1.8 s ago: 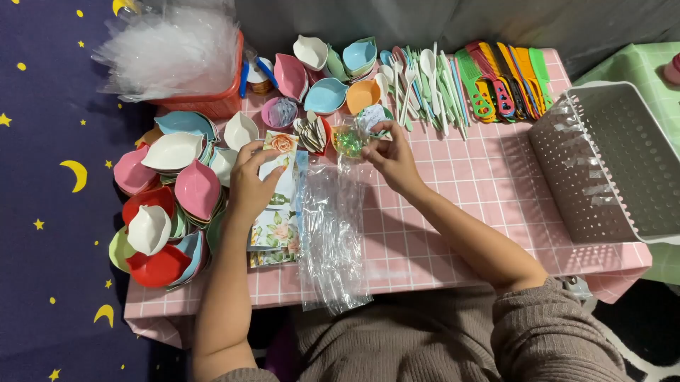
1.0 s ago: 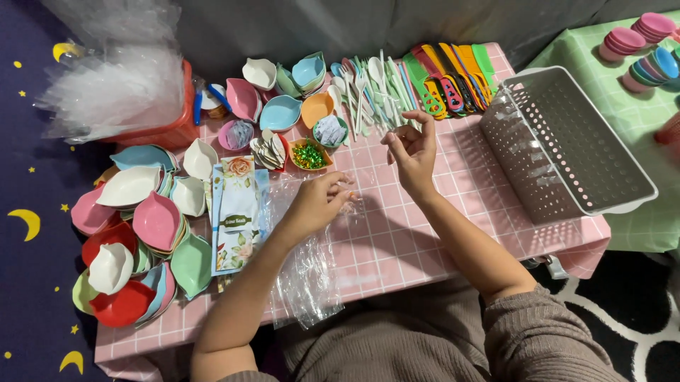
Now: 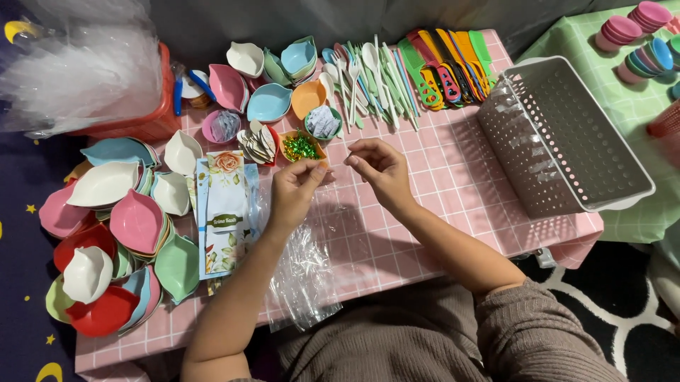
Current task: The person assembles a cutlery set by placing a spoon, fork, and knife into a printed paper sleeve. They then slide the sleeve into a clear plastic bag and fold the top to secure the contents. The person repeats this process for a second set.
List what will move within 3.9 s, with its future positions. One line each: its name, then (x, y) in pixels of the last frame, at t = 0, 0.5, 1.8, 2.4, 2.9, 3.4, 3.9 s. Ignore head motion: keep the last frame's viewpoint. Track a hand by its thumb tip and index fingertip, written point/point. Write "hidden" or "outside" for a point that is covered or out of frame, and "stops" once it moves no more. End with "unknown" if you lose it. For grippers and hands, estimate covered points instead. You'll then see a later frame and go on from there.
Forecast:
clear plastic bag: (338, 173) (342, 164) (380, 84) (409, 90) (429, 79) (405, 119) (412, 187)
left hand: (325, 164)/(329, 167) (323, 162)/(327, 161) (294, 151)/(280, 134) (342, 179)/(328, 157) (322, 177)/(321, 168) (349, 275)/(348, 244) (337, 259)/(330, 236)
right hand: (349, 158)/(350, 145) (355, 154)/(355, 131) (378, 133)/(381, 127) (366, 145)/(371, 145) (397, 123)/(402, 123) (418, 149)/(424, 120) (426, 173)/(419, 150)

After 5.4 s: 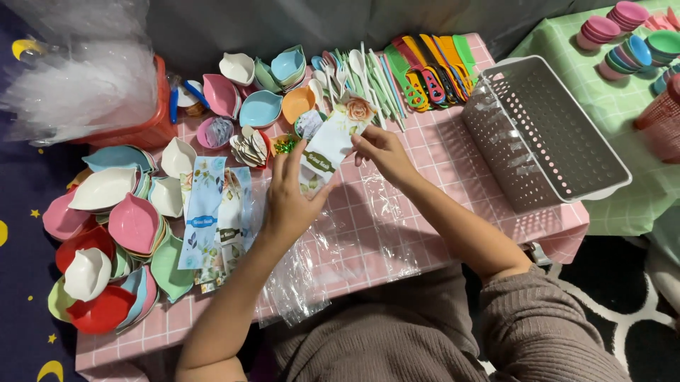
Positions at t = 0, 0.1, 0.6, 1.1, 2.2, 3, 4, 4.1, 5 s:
white paper sleeve with orange rose print: (330, 146) (337, 148) (320, 169) (314, 169) (311, 165) stops
white plastic spoon: (363, 82) (363, 82) (363, 82) (363, 82) (362, 68) (337, 99) (349, 73) (339, 71) (299, 128)
left hand: (329, 189)/(303, 140) (344, 190)/(311, 140) (317, 186)/(318, 154) (314, 188)/(312, 155) (310, 182)/(300, 145) (312, 182)/(300, 144) (308, 185)/(280, 147) (312, 183)/(285, 146) (305, 179)/(282, 149)
right hand: (350, 137)/(350, 146) (349, 132)/(352, 144) (332, 136)/(334, 153) (365, 88)/(367, 82) (368, 81)/(368, 80) (341, 112)/(348, 115) (352, 76)/(346, 91) (346, 76)/(340, 89) (302, 130)/(298, 99)

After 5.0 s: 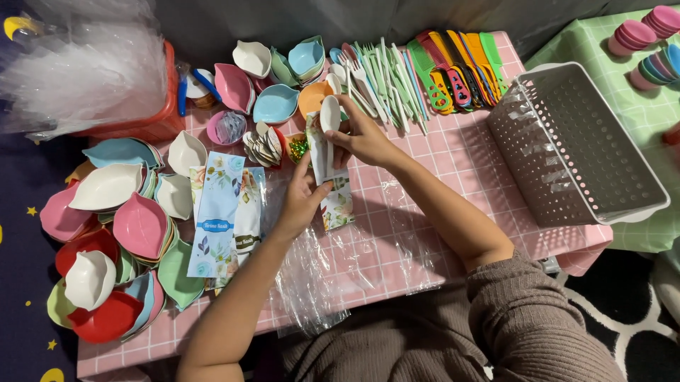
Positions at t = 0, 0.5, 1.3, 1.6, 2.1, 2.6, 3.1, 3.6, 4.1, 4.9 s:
white paper sleeve with orange rose print: (330, 173) (331, 168) (328, 166) (329, 167) (330, 167) (329, 167) (328, 167) (329, 167) (326, 166) (322, 162)
white plastic spoon: (329, 135) (322, 145) (321, 160) (321, 161) (324, 161) (322, 161) (323, 161) (322, 161) (319, 160) (314, 158)
white plastic fork: (363, 85) (363, 85) (363, 85) (363, 85) (369, 85) (377, 63) (335, 108) (330, 119) (324, 138) (323, 153)
right hand: (329, 134)/(325, 100) (320, 142)/(312, 104) (341, 106)/(339, 92) (372, 103)/(378, 92) (377, 105)/(380, 100) (379, 87)/(380, 71) (337, 127)/(338, 124) (333, 135)/(336, 77) (328, 139)/(321, 99) (320, 136)/(317, 122)

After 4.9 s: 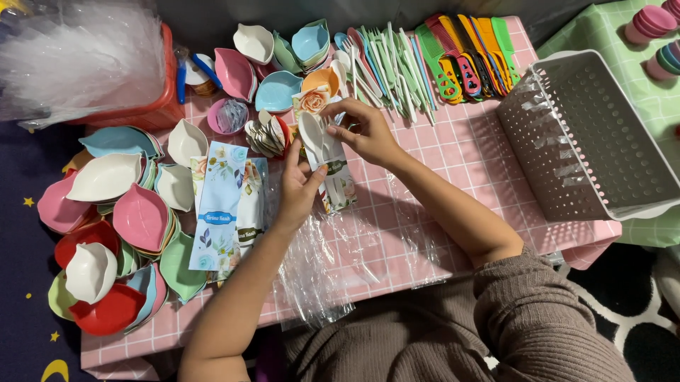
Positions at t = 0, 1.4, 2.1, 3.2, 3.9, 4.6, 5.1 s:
white chopstick: hidden hidden (400, 76) (389, 50) (358, 94) (347, 114) (347, 128)
left hand: (321, 168)/(295, 139) (329, 171)/(301, 144) (319, 173)/(299, 146) (327, 172)/(297, 146) (327, 174)/(302, 146) (336, 178)/(312, 146) (345, 191)/(311, 150)
right hand: (324, 126)/(321, 112) (330, 121)/(330, 108) (397, 107)/(400, 101) (379, 84)/(380, 88) (339, 123)/(341, 119) (338, 131)/(346, 76) (333, 139)/(357, 58)

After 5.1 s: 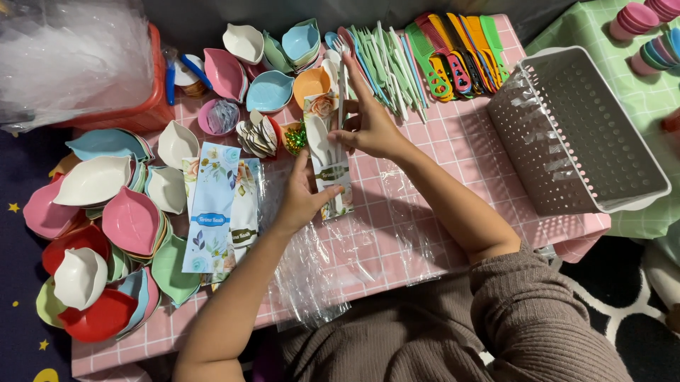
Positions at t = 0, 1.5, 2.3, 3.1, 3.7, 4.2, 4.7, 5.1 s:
white chopstick: (340, 125) (327, 149) (325, 149) (323, 148) (327, 150) stops
white chopstick: hidden (408, 72) (405, 70) (386, 56) (343, 95) (342, 95) (332, 116) (338, 117)
left hand: (339, 189)/(304, 149) (332, 180)/(313, 144) (332, 179)/(311, 141) (330, 178)/(302, 141) (329, 185)/(305, 146) (327, 188)/(306, 148) (336, 190)/(314, 149) (337, 191)/(315, 145)
right hand: (327, 137)/(349, 55) (349, 97)/(348, 70) (412, 86)/(404, 65) (373, 77)/(372, 82) (333, 116)/(332, 109) (333, 118)/(330, 106) (326, 139)/(330, 128) (328, 139)/(328, 119)

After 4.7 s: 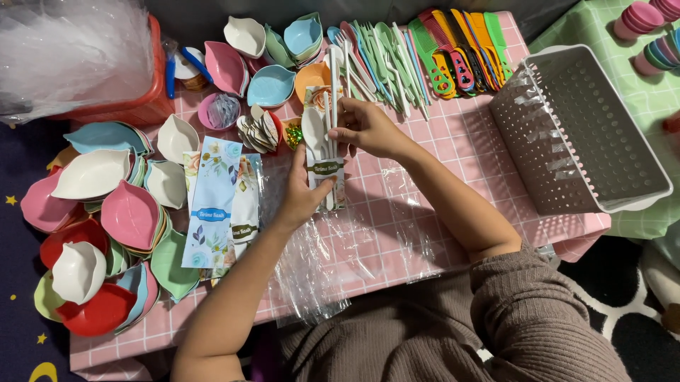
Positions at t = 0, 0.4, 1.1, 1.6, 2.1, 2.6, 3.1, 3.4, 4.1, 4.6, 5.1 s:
white chopstick: (335, 110) (340, 112) (336, 124) (338, 128) (333, 141) (334, 142) (335, 140) (333, 140) (333, 138) (333, 142) (338, 139)
left hand: (337, 186)/(315, 144) (338, 187)/(316, 140) (341, 181)/(320, 141) (343, 186)/(315, 140) (341, 192)/(309, 144) (340, 187)/(327, 151) (338, 185)/(323, 158) (335, 174)/(324, 160) (332, 172)/(327, 156) (340, 179)/(331, 151) (337, 176)/(310, 153)
right hand: (328, 134)/(331, 124) (329, 134)/(330, 114) (334, 123)/(339, 70) (330, 130)/(337, 66) (328, 124)/(328, 81) (326, 122)/(334, 90) (327, 120)/(339, 87) (322, 119)/(335, 84) (325, 120)/(331, 83) (319, 121)/(323, 80) (331, 130)/(323, 112)

